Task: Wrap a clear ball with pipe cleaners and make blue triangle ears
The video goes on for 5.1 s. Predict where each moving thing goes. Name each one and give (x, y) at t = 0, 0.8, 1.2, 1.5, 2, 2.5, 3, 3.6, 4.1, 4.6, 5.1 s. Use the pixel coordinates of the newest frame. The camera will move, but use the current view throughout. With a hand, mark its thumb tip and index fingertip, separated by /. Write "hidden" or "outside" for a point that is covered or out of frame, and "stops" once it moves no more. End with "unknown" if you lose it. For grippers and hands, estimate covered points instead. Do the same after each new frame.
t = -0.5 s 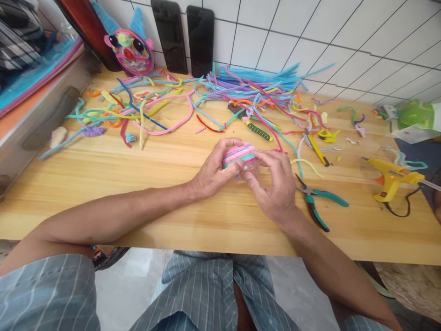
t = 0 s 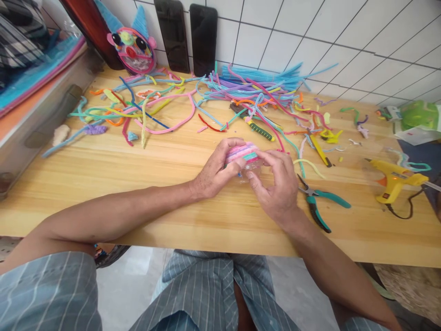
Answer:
clear ball wrapped with pipe cleaners: (243, 160) (243, 161) (243, 160) (243, 160) (244, 161) (244, 163) (246, 161) (245, 158) (246, 157) (246, 151) (256, 153)
left hand: (245, 163)/(245, 146) (245, 162)/(245, 146) (245, 162)/(246, 146) (247, 165)/(247, 146) (248, 170)/(252, 147) (246, 170)/(254, 146) (246, 168)/(254, 145) (249, 181)/(254, 141) (254, 181)/(248, 137) (251, 172)/(238, 129) (252, 182)/(242, 136)
right hand: (249, 171)/(253, 151) (249, 171)/(252, 153) (250, 172)/(251, 157) (250, 171)/(247, 162) (251, 164)/(254, 158) (259, 164)/(254, 159) (257, 173)/(250, 160) (248, 179)/(261, 147) (263, 171)/(274, 144) (256, 170)/(261, 146) (261, 171)/(276, 140)

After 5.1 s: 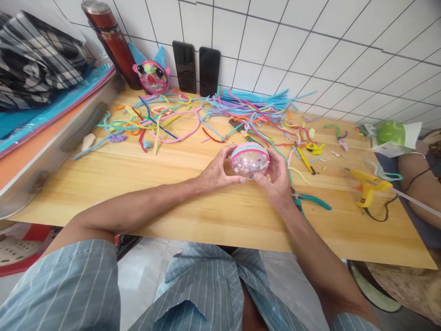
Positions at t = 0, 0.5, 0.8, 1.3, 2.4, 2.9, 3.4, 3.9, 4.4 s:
clear ball wrapped with pipe cleaners: (249, 161) (243, 165) (246, 165) (243, 164) (242, 165) (244, 165) (256, 163) (266, 159) (247, 166)
left hand: (246, 185)/(238, 147) (247, 186)/(241, 145) (247, 187)/(243, 148) (245, 188)/(241, 147) (244, 187)/(241, 145) (232, 161)/(234, 141) (228, 161)/(240, 147) (237, 162)/(243, 152) (235, 159)/(236, 143)
right hand: (253, 175)/(266, 151) (244, 178)/(255, 154) (249, 176)/(260, 151) (247, 174)/(252, 153) (252, 169)/(251, 153) (262, 164)/(255, 152) (266, 165)/(256, 147) (287, 156)/(264, 143) (243, 179)/(259, 148)

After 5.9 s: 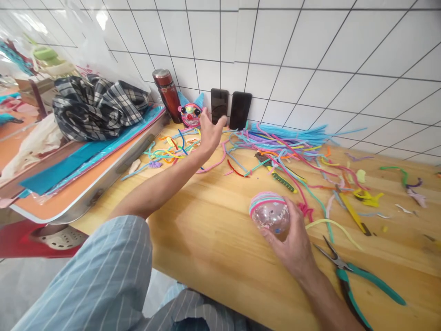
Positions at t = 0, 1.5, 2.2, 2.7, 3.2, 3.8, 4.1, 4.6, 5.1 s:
right hand: (262, 224)/(285, 196) (271, 229)/(290, 199) (261, 228)/(286, 198) (264, 227)/(286, 200) (267, 235)/(288, 206) (268, 237)/(287, 206) (266, 233)/(286, 203) (261, 229)/(282, 200) (263, 230)/(282, 201)

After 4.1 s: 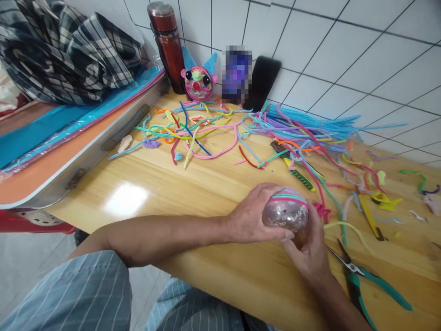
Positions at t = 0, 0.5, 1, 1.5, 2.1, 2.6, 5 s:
clear ball wrapped with pipe cleaners: (285, 211) (283, 211) (283, 210) (282, 207) (283, 207) (283, 205) (277, 196)
left hand: (296, 245)/(290, 188) (293, 243)/(286, 188) (291, 244)/(287, 189) (292, 237)/(281, 184) (291, 234)/(281, 181) (292, 235)/(281, 182) (288, 223)/(268, 177)
right hand: (277, 231)/(304, 202) (273, 228)/(302, 199) (275, 228)/(303, 199) (273, 223)/(303, 195) (274, 222)/(302, 193) (270, 223)/(301, 192) (285, 221)/(289, 227)

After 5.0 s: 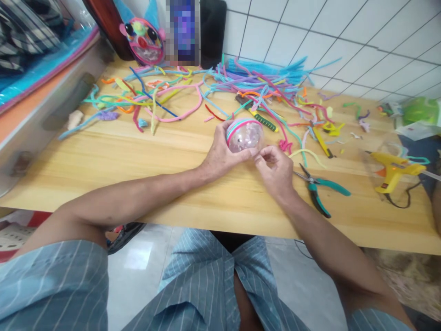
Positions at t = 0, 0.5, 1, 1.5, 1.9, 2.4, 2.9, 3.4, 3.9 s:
right hand: (255, 156)/(259, 159) (254, 155)/(263, 157) (256, 159)/(264, 158) (255, 157)/(264, 157) (256, 160)/(263, 158) (257, 160)/(263, 158) (253, 157)/(261, 158) (258, 161)/(260, 162) (268, 152)/(267, 159)

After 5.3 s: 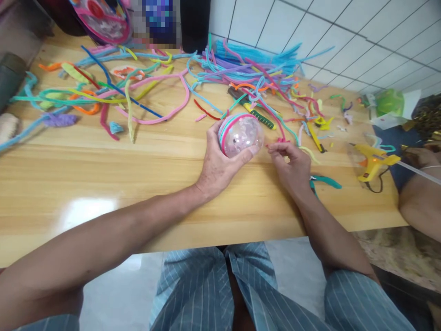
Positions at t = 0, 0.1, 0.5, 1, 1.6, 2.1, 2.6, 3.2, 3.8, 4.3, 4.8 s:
clear ball wrapped with pipe cleaners: (240, 136) (240, 135) (238, 133) (239, 135) (244, 141) (248, 143) stops
yellow hot glue gun: (375, 160) (375, 160) (375, 160) (375, 160) (375, 160) (375, 160) (378, 158) (382, 157) (379, 157) (378, 158) (395, 146)
left hand: (256, 150)/(227, 121) (257, 151)/(227, 121) (254, 150)/(224, 117) (250, 151)/(225, 119) (256, 158)/(233, 124) (260, 164)/(237, 126) (260, 168)/(239, 126) (258, 166)/(241, 128) (259, 167)/(243, 126) (259, 167)/(241, 127) (259, 165)/(239, 126)
right hand: (272, 150)/(267, 150) (271, 151)/(266, 150) (265, 154)/(258, 155) (258, 155)/(255, 158) (356, 144)/(348, 146) (358, 154)/(346, 149) unknown

